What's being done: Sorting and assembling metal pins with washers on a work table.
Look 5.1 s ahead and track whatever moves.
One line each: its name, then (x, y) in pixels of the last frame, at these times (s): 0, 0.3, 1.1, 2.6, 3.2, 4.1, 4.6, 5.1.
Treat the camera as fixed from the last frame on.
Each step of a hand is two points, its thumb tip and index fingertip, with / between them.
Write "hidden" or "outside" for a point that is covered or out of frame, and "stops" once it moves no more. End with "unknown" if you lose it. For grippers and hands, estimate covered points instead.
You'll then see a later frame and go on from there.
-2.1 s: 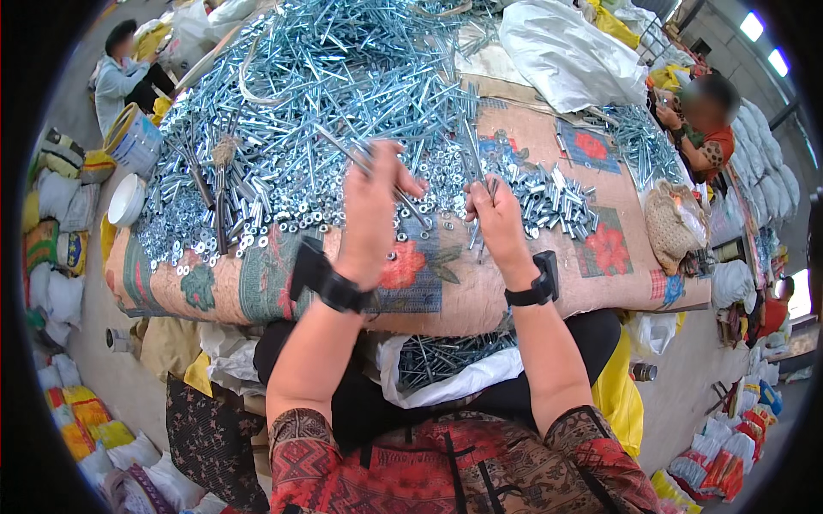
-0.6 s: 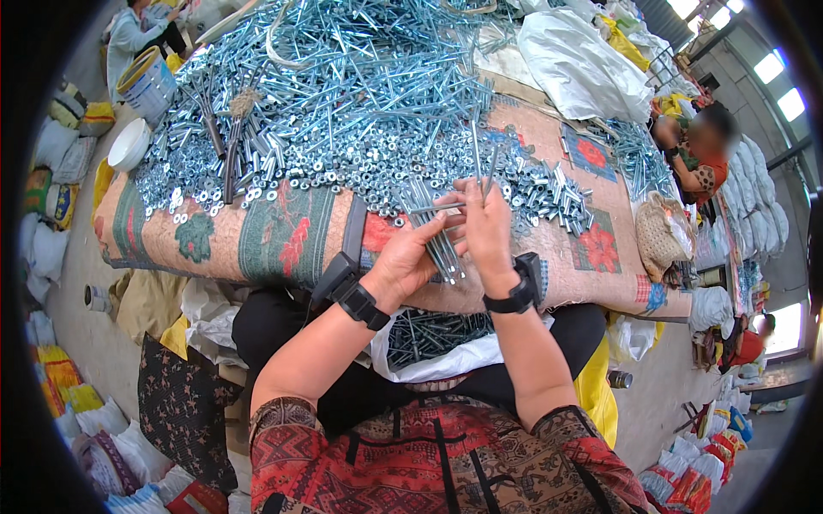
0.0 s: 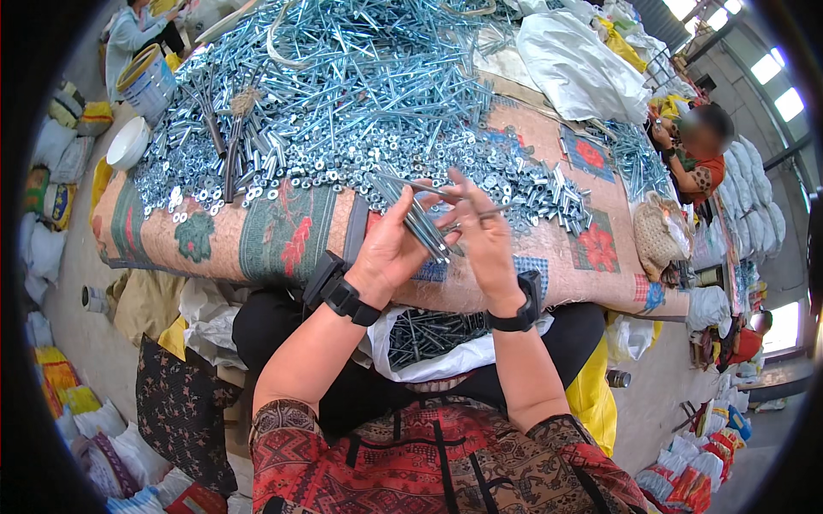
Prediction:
bundle of long steel bolts: (414, 218) (402, 216) (392, 224) (404, 232) (400, 233) (402, 233) (419, 249) (442, 265)
left hand: (405, 187)/(430, 185) (389, 187)/(414, 185) (401, 202)/(412, 198) (416, 210)/(424, 208) (418, 216)/(421, 212) (420, 226)/(423, 211) (440, 242)/(443, 233) (470, 295)/(470, 297)
right hand: (456, 204)/(444, 187) (503, 177)/(496, 186) (449, 184)/(454, 195) (451, 239)/(451, 217) (448, 258)/(446, 238) (511, 139)/(516, 153) (453, 276)/(455, 252) (498, 240)/(497, 214)

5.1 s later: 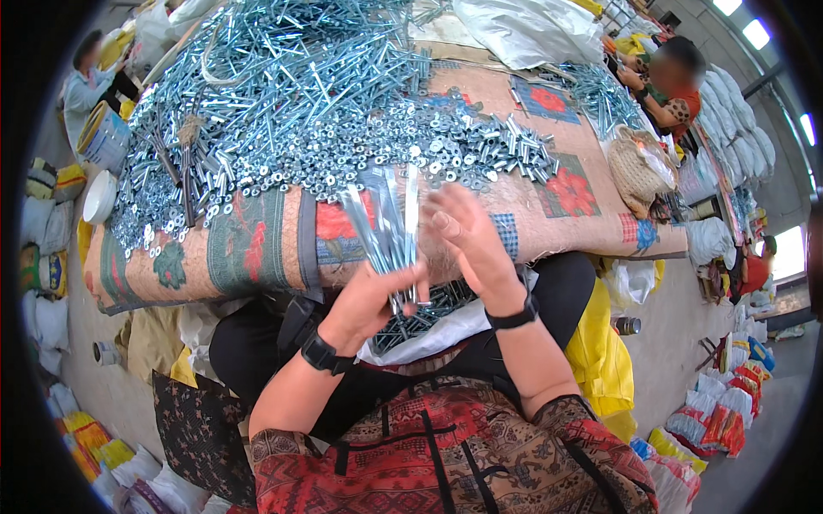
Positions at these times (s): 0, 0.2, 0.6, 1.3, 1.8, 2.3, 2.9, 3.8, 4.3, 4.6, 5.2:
bundle of long steel bolts: (388, 242) (434, 287) (384, 260) (381, 276) (387, 281) (372, 269) (367, 269) (320, 254) (321, 256) (327, 254) (331, 258)
long steel bolt: hidden hidden hidden (416, 258) (429, 264) (416, 252) (422, 247) (374, 214) (364, 210) (376, 214) (383, 222)
short metal sleeve: hidden hidden hidden (447, 209) (453, 217) (408, 282) (409, 275) (366, 249) (359, 249) (366, 252) (371, 257)
left hand: (423, 266)/(426, 268) (456, 322)/(459, 321) (410, 285)/(409, 292) (406, 306)/(412, 301) (410, 317)/(415, 312) (402, 298)/(404, 290) (403, 292)/(403, 294) (360, 267)/(368, 264) (355, 264)/(364, 263) (363, 266)/(366, 265) (367, 270)/(372, 272)
right hand: (439, 204)/(442, 178) (433, 224)/(412, 224) (481, 159)/(495, 152) (452, 213)/(445, 199) (458, 215)/(453, 202) (404, 268)/(404, 273) (426, 210)/(423, 228) (436, 174)/(430, 154) (457, 197)/(437, 178) (439, 197)/(441, 187) (474, 191)/(473, 187)

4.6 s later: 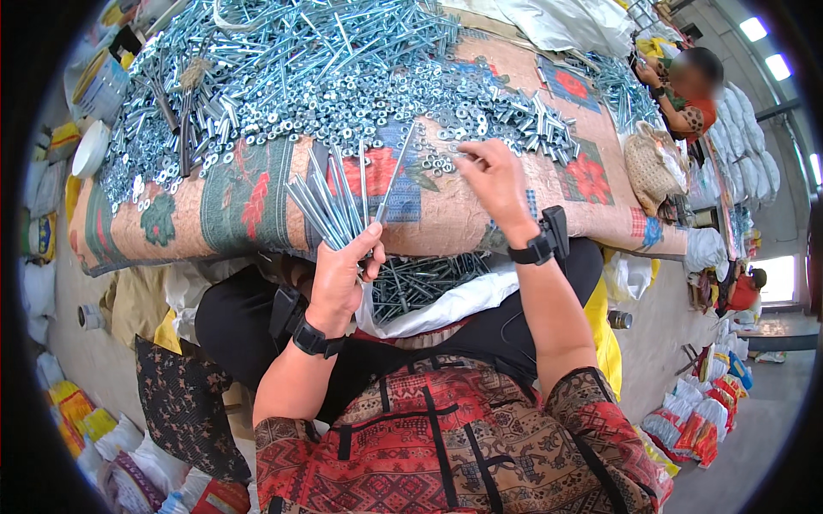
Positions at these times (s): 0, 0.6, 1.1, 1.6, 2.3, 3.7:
bundle of long steel bolts: (337, 211) (341, 216) (350, 215) (359, 220) (362, 222) (351, 217)
long steel bolt: (396, 172) (403, 182) (414, 190) (428, 198) (439, 204) (420, 195)
short metal sleeve: (381, 212) (386, 218) (393, 225) (403, 233) (408, 238) (395, 229)
small steel washer: hidden hidden (461, 158) (461, 155) (418, 227) (401, 221)
small hex nut: hidden hidden hidden hidden (476, 163) (450, 153)
left hand: (377, 227)/(378, 226) (380, 232)/(384, 235) (385, 238)/(386, 238) (393, 245)/(394, 246) (398, 250)/(399, 254) (386, 241)/(388, 242)
right hand: (461, 163)/(464, 153) (496, 162)/(495, 158) (461, 165)/(464, 151) (463, 163)/(464, 154) (487, 153)/(477, 152) (458, 157)/(454, 143)

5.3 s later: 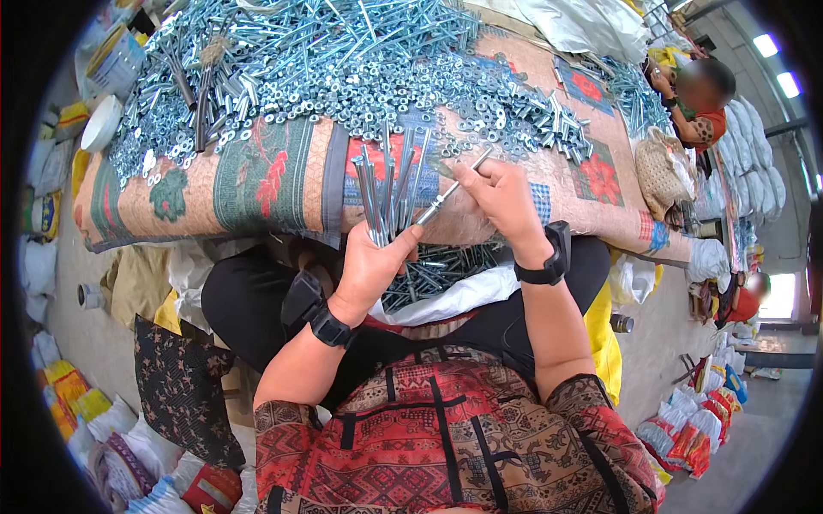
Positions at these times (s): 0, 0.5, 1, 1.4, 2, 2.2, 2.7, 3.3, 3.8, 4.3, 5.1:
bundle of long steel bolts: (386, 199) (396, 206) (380, 209) (394, 217) (397, 221) (397, 219) (398, 214) (385, 209) (387, 207) (392, 214) (352, 195)
long steel bolt: hidden hidden (418, 194) (448, 208) (455, 212) (458, 213) (466, 215) (428, 196) (435, 197) (443, 207) (408, 177)
short metal sleeve: hidden hidden hidden (545, 146) (497, 173) (493, 178) (460, 218) (417, 225) (420, 226) (423, 237) (396, 211)
small steel washer: hidden hidden hidden hidden hidden hidden hidden hidden hidden (465, 170) (412, 164)
left hand: (419, 229)/(417, 231) (420, 233)/(416, 235) (411, 233)/(411, 239) (428, 245)/(426, 249) (432, 251)/(427, 256) unknown
right hand: (455, 179)/(458, 178) (433, 205)/(437, 208) (544, 137)/(557, 143) (556, 142)/(553, 140) (502, 174)/(492, 155) (504, 191)/(490, 173) (470, 212)/(464, 204) (494, 146)/(499, 143) (502, 162)/(505, 153) (474, 170)/(464, 159) (423, 111)/(423, 105)

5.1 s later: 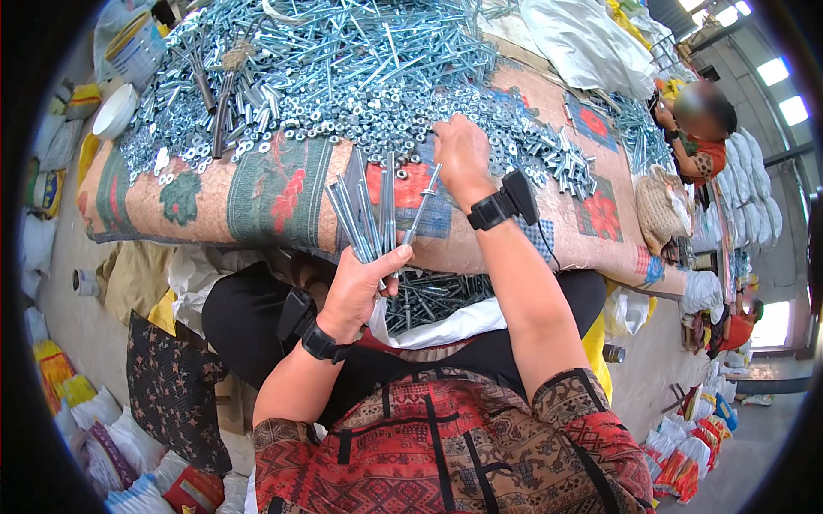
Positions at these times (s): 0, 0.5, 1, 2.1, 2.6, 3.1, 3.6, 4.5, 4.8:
bundle of long steel bolts: (366, 218) (391, 232) (391, 229) (399, 228) (399, 226) (400, 224) (405, 232) (421, 253) (422, 260)
long steel bolt: (422, 206) (447, 223) (453, 237) (467, 226) (464, 225) (464, 224) (461, 229) hidden hidden
short metal sleeve: (408, 238) (427, 252) (429, 258) (439, 251) (437, 250) (436, 252) hidden hidden hidden
short metal sleeve: hidden hidden hidden hidden hidden hidden hidden (512, 206) (501, 232)
small steel washer: (427, 193) (453, 216) (442, 246) (445, 245) (442, 245) (443, 245) hidden hidden hidden
small hex nut: hidden (470, 186) (484, 209) (451, 238) (447, 240) (446, 240) hidden hidden hidden
left hand: (406, 248)/(405, 241) (423, 263)/(421, 255) (430, 270)/(426, 259) (432, 260)/(428, 261) (429, 261)/(428, 260) (430, 261)/(428, 262) (428, 263)/(426, 266) (441, 283)/(441, 285) (443, 293)/(441, 295)
right hand: (437, 140)/(438, 134) (475, 186)/(466, 180) (485, 203)/(487, 207) (463, 216)/(459, 208) (456, 216)/(454, 208) (458, 220)/(452, 210) (444, 249)/(451, 251) (528, 214)/(523, 199) (514, 233)/(505, 221)

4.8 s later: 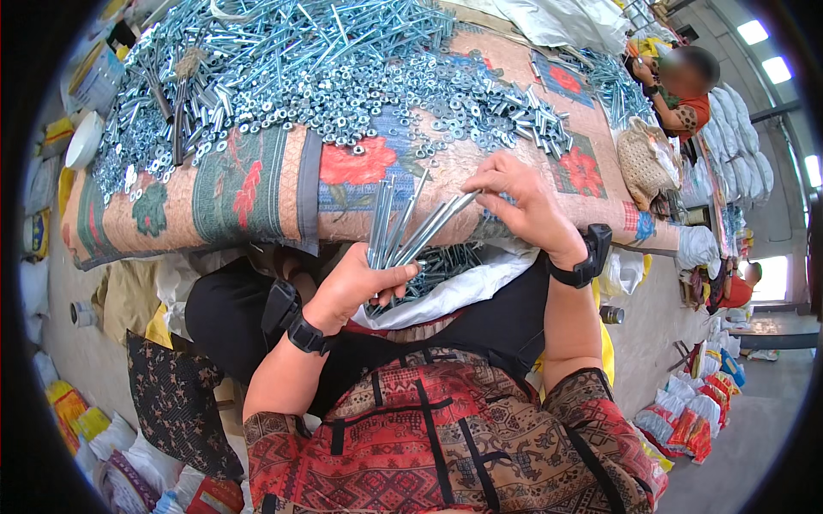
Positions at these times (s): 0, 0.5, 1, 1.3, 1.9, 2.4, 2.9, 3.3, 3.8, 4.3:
bundle of long steel bolts: (390, 236) (355, 213) (337, 202) (338, 203) (348, 208) (325, 202) (330, 204) (355, 205) stops
long steel bolt: (440, 224) (419, 194) (387, 172) (390, 176) (412, 187) (387, 169) (395, 177) (423, 198) stops
short metal sleeve: (468, 198) (395, 229) (376, 214) (377, 215) (390, 227) (370, 213) (377, 215) (399, 226) stops
small steel washer: hidden hidden hidden hidden (442, 146) (412, 173) (382, 204) (405, 218) stops
small hex nut: hidden hidden hidden hidden hidden hidden (417, 133) (453, 160) (411, 209) (413, 212)
left hand: (415, 269)/(415, 271) (384, 235)/(395, 232) (371, 222)/(378, 218) (373, 225)/(378, 219) (384, 234)/(390, 228) (366, 224)/(373, 218) (365, 225)/(371, 221) (388, 236)/(392, 233) (393, 239)/(392, 233) (395, 238)/(394, 235)
right hand: (483, 197)/(471, 186) (430, 204)/(420, 189) (457, 145)/(458, 139) (449, 148)/(453, 140) (450, 149)/(447, 138) (417, 136)/(411, 120) (424, 130)/(419, 128) (452, 165)/(451, 147) (425, 175)/(419, 177) (423, 187)/(418, 178)

